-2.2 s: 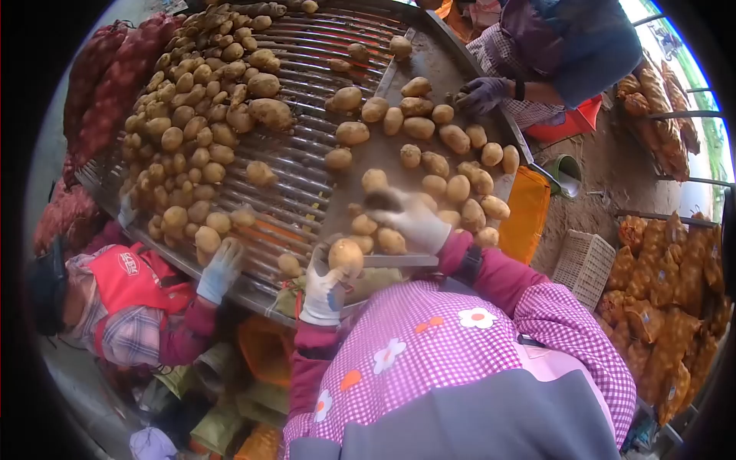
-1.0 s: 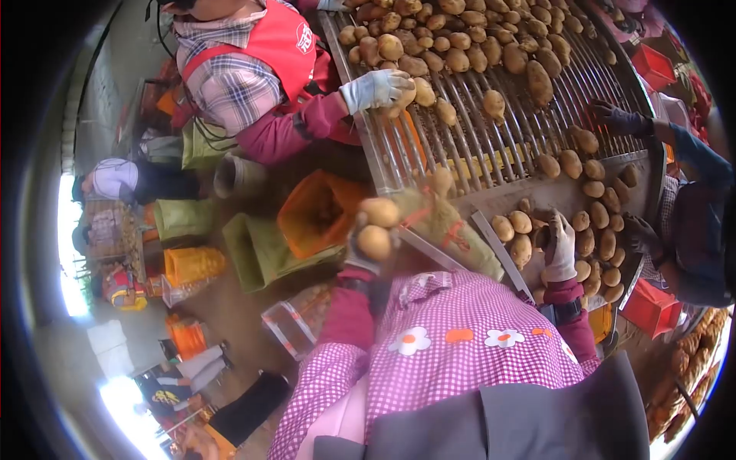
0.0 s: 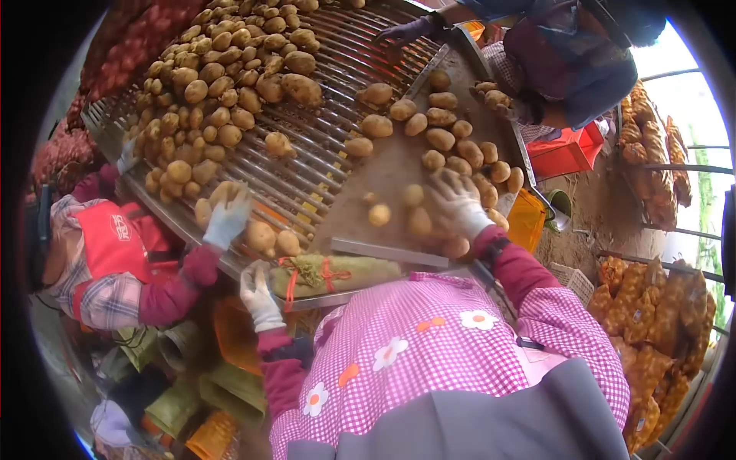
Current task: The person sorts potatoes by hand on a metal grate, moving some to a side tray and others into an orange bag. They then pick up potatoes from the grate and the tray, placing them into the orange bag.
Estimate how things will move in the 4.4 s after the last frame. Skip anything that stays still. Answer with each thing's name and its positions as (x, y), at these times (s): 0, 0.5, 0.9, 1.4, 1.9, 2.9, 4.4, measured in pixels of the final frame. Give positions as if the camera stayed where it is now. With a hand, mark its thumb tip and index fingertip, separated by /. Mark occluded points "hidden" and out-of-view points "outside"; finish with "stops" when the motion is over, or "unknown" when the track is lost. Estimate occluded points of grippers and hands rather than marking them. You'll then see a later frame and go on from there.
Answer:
small brown potato: hidden (318, 234) (310, 255) (302, 274) stops
left hand: (263, 268)/(262, 263) (310, 224)/(314, 223) (294, 230)/(305, 246) (289, 252)/(298, 268) (287, 251)/(296, 264) stops
right hand: (438, 215)/(434, 189) (359, 207)/(357, 196) (380, 169)/(380, 134) (464, 156)/(474, 141) (481, 238)/(490, 215) (374, 245)/(360, 221) (364, 135)/(364, 96)

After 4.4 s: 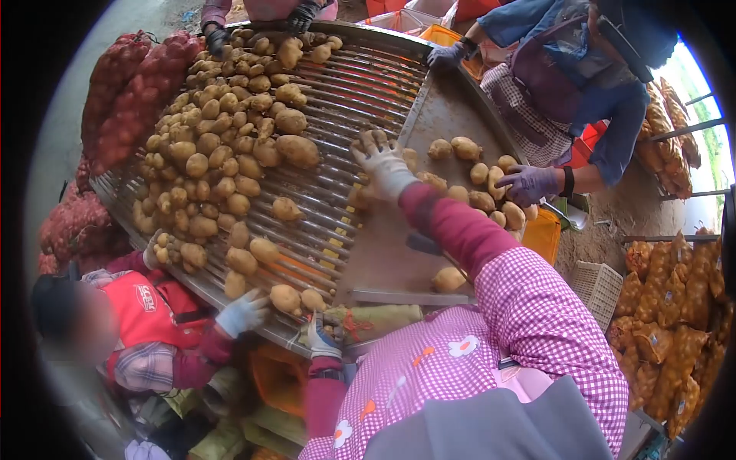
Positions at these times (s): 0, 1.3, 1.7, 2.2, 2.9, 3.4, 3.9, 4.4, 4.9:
small brown potato: (331, 330) (329, 313) (326, 323) (308, 387) hidden hidden hidden hidden hidden
left hand: (314, 309)/(326, 317) (288, 314)/(320, 300) (324, 325)/(319, 315) (294, 388)/(296, 388) (372, 452)/(367, 453) (247, 298)/(230, 299) (296, 230)/(275, 217) (292, 131)/(272, 112) (293, 156)/(278, 133)
right hand: (366, 190)/(358, 150) (384, 225)/(373, 193) (424, 230)/(424, 215) (438, 244)/(433, 232) (433, 243)/(427, 230) (431, 238)/(427, 225) (430, 235)/(427, 220) (439, 230)/(433, 217) (439, 229)/(434, 216)

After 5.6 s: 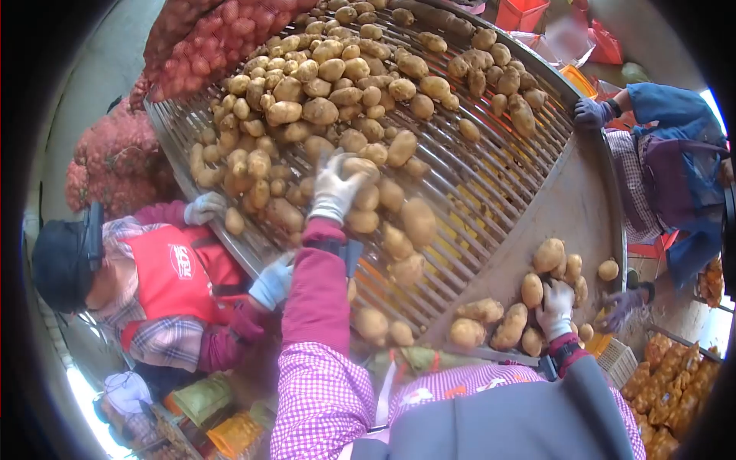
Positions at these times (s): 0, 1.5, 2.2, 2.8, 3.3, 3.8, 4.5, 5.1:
large rough elongated potato: (481, 312) (481, 312) (481, 312) (481, 312) (501, 312) (458, 339) (452, 335) (421, 335)
large oval potato: hidden (482, 357) (482, 357) (482, 357) (482, 357) (464, 370) (441, 386) (428, 391)
rolled green sack tied with red string: (420, 363) (420, 363) (439, 360) (391, 365) (371, 361) stops
left hand: (368, 172)/(354, 158) (417, 358)/(383, 326) (421, 366)/(408, 346) (386, 370)/(397, 348) (452, 353)/(452, 341) (445, 344)/(485, 341) (445, 368)/(460, 359) (394, 373)/(431, 354)
right hand: (540, 301)/(545, 282) (551, 321)/(558, 303) (507, 371)/(508, 359) (477, 377)/(470, 362) (510, 350)/(512, 324) (541, 319)/(552, 292) (474, 329)/(464, 306) (470, 341)/(452, 307)

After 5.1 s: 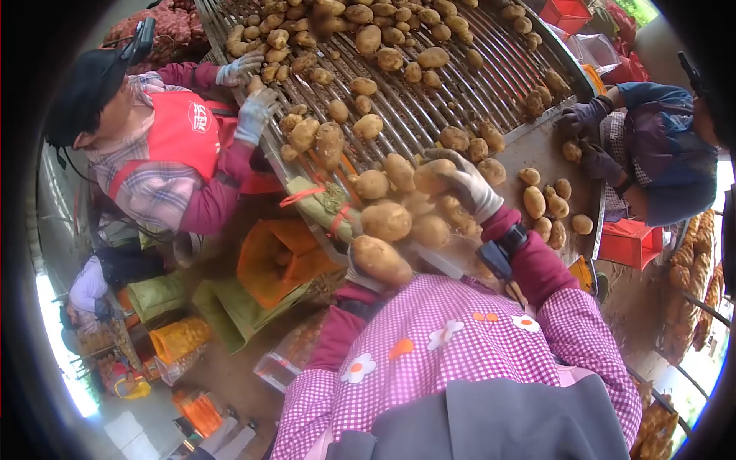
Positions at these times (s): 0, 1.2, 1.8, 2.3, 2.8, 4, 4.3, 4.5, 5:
smooth oblong potato: (435, 176) (424, 178) (357, 256) (377, 271) (369, 275) (249, 299) (273, 266) hidden hidden
plump yellow potato: hidden hidden (370, 187) (385, 233) (369, 235) (249, 280) hidden hidden hidden
round tan potato: hidden hidden hidden (487, 169) (483, 173) (223, 294) hidden hidden hidden
large brown potato: hidden hidden hidden hidden hidden (423, 201) (423, 201) (423, 201) (341, 208)
open orange bag: (279, 260) (279, 260) (279, 260) (279, 260) (279, 260) (279, 260) (279, 260) (267, 262) (258, 270)
left hand: (352, 222)/(394, 214) (245, 277)/(260, 267) (324, 234)/(357, 229) (358, 232)/(390, 232) (334, 236)/(379, 220) (223, 299)/(238, 282) (255, 266)/(268, 263) (295, 267)/(292, 270) (304, 287)/(296, 283)
right hand: (437, 181)/(426, 156) (429, 187)/(426, 167) (372, 198)/(373, 174) (394, 228)/(392, 196) (473, 175)/(485, 160) (441, 246)/(429, 215) (443, 242)/(429, 213) (438, 243)/(423, 213) (322, 241)/(327, 198)

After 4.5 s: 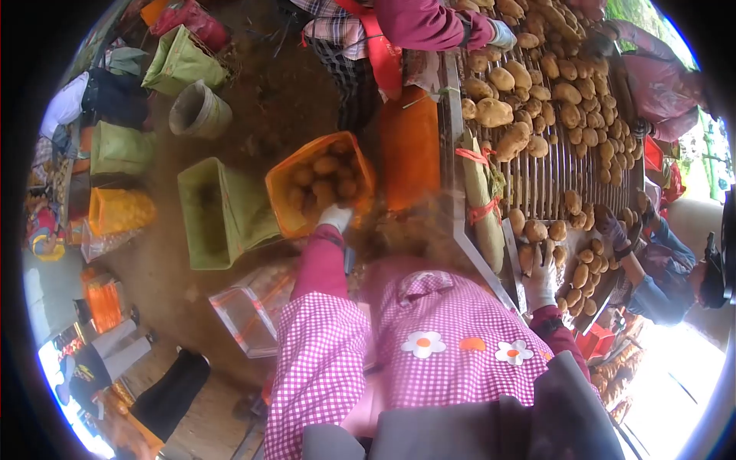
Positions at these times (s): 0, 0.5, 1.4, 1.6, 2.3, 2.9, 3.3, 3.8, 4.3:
large brown potato: (535, 230) (540, 211) hidden hidden hidden hidden hidden hidden hidden
long yellow potato: (493, 113) (493, 113) (493, 113) (493, 113) (493, 113) (497, 120) (431, 165) (267, 189) hidden
large knobby potato: (512, 141) (512, 141) (512, 141) (512, 141) (526, 150) (543, 160) (494, 183) (304, 178) hidden
left hand: (350, 207)/(336, 207) (359, 237)/(345, 227) (360, 214)/(348, 204) (489, 186)/(494, 165) (524, 167)/(526, 132) (519, 127)/(537, 118) (429, 182)/(471, 145) (262, 195)/(278, 172) (475, 116)/(468, 107)
right hand: (527, 270)/(537, 243) (535, 233)/(540, 195) (536, 290)/(540, 281) (532, 311)/(535, 303) (536, 341)/(537, 335) (549, 325)/(550, 319) (548, 300)/(549, 290) (542, 295)/(542, 285) (547, 302)/(548, 294)

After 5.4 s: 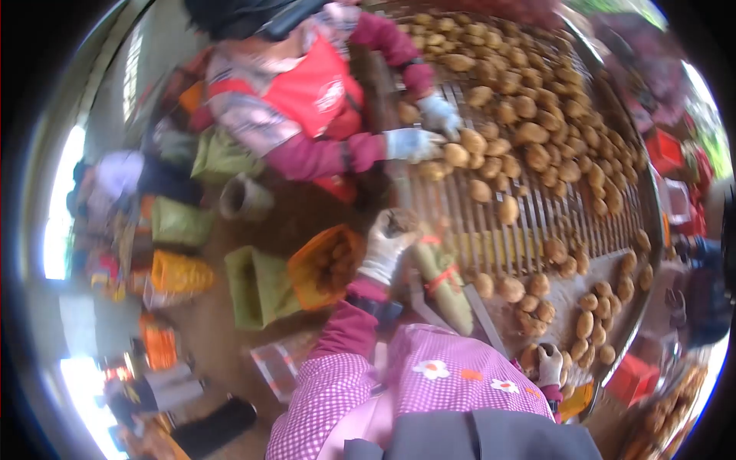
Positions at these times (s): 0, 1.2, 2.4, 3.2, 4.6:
left hand: (414, 232)/(406, 217) (385, 265)/(384, 258) (463, 308)/(473, 288) stops
right hand: (540, 348)/(541, 345) (539, 358)/(542, 353) (558, 322)/(577, 306) (552, 270)/(563, 245) (576, 363)/(586, 355)

